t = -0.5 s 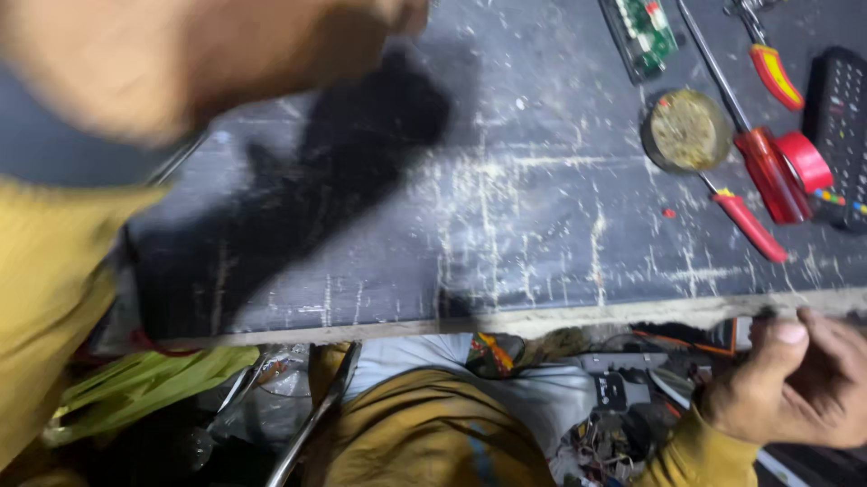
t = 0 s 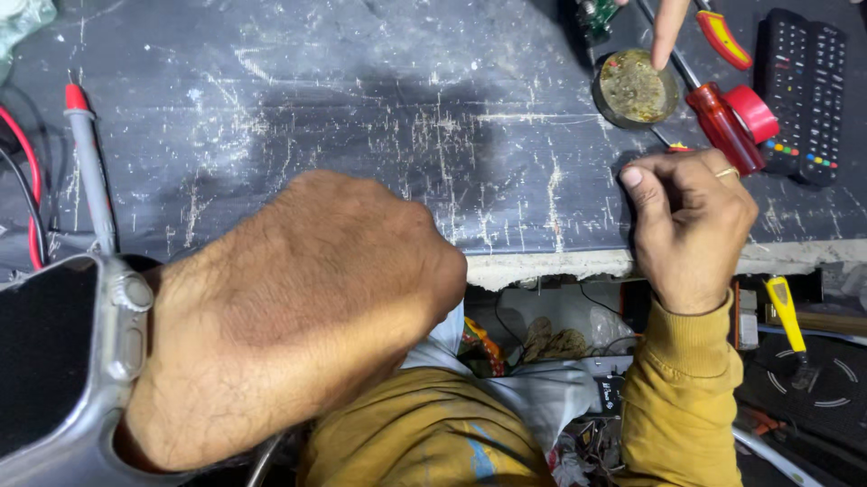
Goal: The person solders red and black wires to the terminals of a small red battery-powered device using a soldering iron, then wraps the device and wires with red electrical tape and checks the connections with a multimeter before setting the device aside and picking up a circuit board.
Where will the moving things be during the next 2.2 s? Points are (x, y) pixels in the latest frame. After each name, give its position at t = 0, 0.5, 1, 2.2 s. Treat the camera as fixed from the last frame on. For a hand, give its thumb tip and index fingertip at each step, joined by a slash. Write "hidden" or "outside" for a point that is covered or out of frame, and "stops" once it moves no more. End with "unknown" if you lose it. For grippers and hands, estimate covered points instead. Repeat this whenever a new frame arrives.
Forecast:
small green circuit board: (593, 15) hidden hidden (617, 242)
left hand: (396, 304)/(397, 304) (455, 370)/(446, 368) (448, 346)/(444, 342) (575, 323)/(591, 230)
right hand: (641, 166)/(652, 164) (472, 34)/(483, 31) outside (650, 281)/(637, 257)

